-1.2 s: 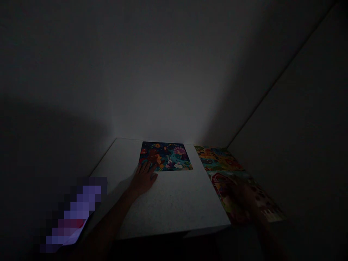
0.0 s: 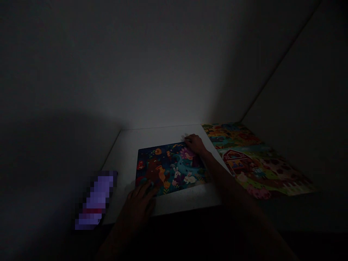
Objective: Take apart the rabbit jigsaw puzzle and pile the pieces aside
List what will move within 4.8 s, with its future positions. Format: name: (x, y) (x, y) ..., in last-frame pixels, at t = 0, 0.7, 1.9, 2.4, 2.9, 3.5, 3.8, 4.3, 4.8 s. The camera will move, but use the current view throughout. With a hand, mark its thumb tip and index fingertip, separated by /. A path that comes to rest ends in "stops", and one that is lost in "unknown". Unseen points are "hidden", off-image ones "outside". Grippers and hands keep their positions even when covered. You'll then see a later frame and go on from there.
dark blue puzzle piece: hidden hidden hidden hidden hidden (188, 142) (183, 144) (180, 146) (184, 136)
left hand: (150, 198)/(158, 186) (163, 146)/(163, 147) (165, 148)/(165, 148) (170, 153)/(171, 149) (172, 154)/(174, 150) (176, 154)/(176, 146) (177, 155)/(175, 142) (175, 152)/(172, 144) (176, 157)/(173, 147)

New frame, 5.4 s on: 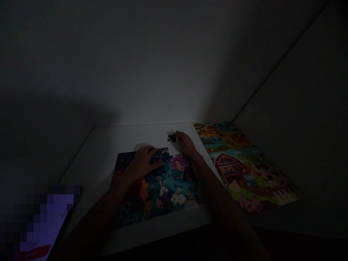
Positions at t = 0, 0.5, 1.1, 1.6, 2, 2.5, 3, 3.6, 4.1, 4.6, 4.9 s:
left hand: (162, 163)/(159, 150) (162, 162)/(156, 148) (163, 162)/(156, 150) (162, 162)/(156, 150) (162, 162)/(156, 151) (161, 160)/(157, 151) (155, 156)/(156, 151) (156, 159)/(156, 150) (156, 159)/(157, 150) (156, 160)/(156, 150) (174, 173)/(177, 162)
right hand: (178, 140)/(172, 136) (185, 163)/(182, 152) (186, 163)/(183, 154) (185, 163)/(181, 153) (179, 161)/(177, 156) (178, 163)/(177, 156) (178, 156)/(177, 153) (186, 163)/(184, 154) (184, 159)/(182, 156) (189, 162)/(182, 158) (186, 160)/(181, 156)

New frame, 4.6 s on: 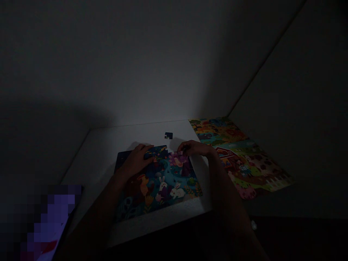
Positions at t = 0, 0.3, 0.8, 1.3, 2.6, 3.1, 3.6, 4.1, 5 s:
pink and purple puzzle piece: hidden (181, 153) (181, 148) (174, 136) (170, 136) (170, 136) (170, 136) (170, 136) hidden
dark blue puzzle piece: hidden hidden hidden hidden hidden (165, 141) (168, 134) stops
left hand: (153, 157)/(154, 147) (172, 167)/(174, 157) (185, 173)/(186, 165) (169, 161)/(171, 158) (150, 159)/(149, 153) (163, 144)/(163, 137) (169, 138)/(169, 133) (164, 148)/(162, 142) (162, 150)/(162, 146)
right hand: (185, 156)/(179, 153) (182, 155)/(178, 152) (180, 147)/(177, 145) (175, 133)/(178, 133) (184, 132)/(182, 130) (182, 133)/(179, 131) (181, 134)/(179, 131) (180, 136)/(177, 134) (176, 153)/(175, 153)

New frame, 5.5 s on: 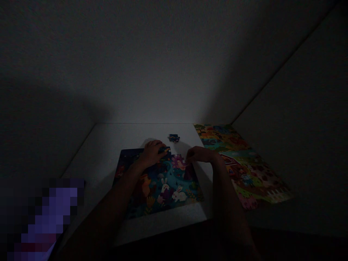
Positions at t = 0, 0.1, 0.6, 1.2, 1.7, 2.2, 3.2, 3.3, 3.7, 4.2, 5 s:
pink patterned puzzle piece: hidden hidden hidden hidden hidden (180, 161) (181, 160) (180, 160) (180, 159) (180, 158) (179, 153)
right hand: (187, 162)/(187, 162) (187, 164)/(188, 163) (186, 165)/(188, 162) (179, 158)/(178, 152) (180, 160)/(179, 154) (180, 160)/(178, 154) (181, 162)/(176, 158) (179, 162)/(175, 158) (179, 164)/(176, 160) (180, 162)/(177, 159) (178, 155)/(175, 153)

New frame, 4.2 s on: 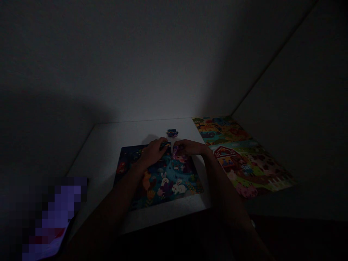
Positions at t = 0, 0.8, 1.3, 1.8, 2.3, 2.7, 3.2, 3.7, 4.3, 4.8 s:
pink patterned puzzle piece: (178, 152) (177, 147) (176, 145) (174, 143) (176, 136) (173, 131) stops
left hand: (167, 146)/(168, 142) (168, 146)/(168, 141) (170, 148)/(168, 147) (172, 153)/(172, 151) (171, 152)/(169, 153) (170, 151)/(170, 152) (169, 149)/(169, 149) (165, 146)/(165, 148) (163, 151)/(162, 152) (162, 151)/(161, 152)
right hand: (178, 156)/(175, 153) (176, 149)/(173, 148) (174, 146)/(172, 143) (172, 144)/(172, 141) (176, 134)/(176, 133) (174, 128)/(175, 125) (173, 130)/(174, 127) (169, 141)/(167, 140) (168, 151)/(167, 143) (167, 144)/(169, 139)

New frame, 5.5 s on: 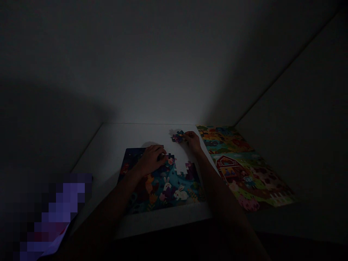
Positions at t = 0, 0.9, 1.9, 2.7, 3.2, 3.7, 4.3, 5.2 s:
dark purple puzzle piece: (190, 167) (190, 167) (190, 167) (190, 167) (190, 166) (190, 167) (191, 170) (184, 152)
left hand: (166, 158)/(165, 155) (167, 168)/(167, 156) (180, 139)/(177, 135) (167, 151)/(167, 147) (165, 151)/(167, 147) (165, 151)/(168, 147) (163, 150)/(169, 147) (161, 150)/(168, 147)
right hand: (183, 134)/(186, 135) (183, 136)/(183, 136) (190, 134)/(189, 134) (185, 149)/(185, 149) (186, 167)/(190, 158) (188, 167)/(189, 160) (193, 168)/(194, 163) (184, 146)/(187, 144)

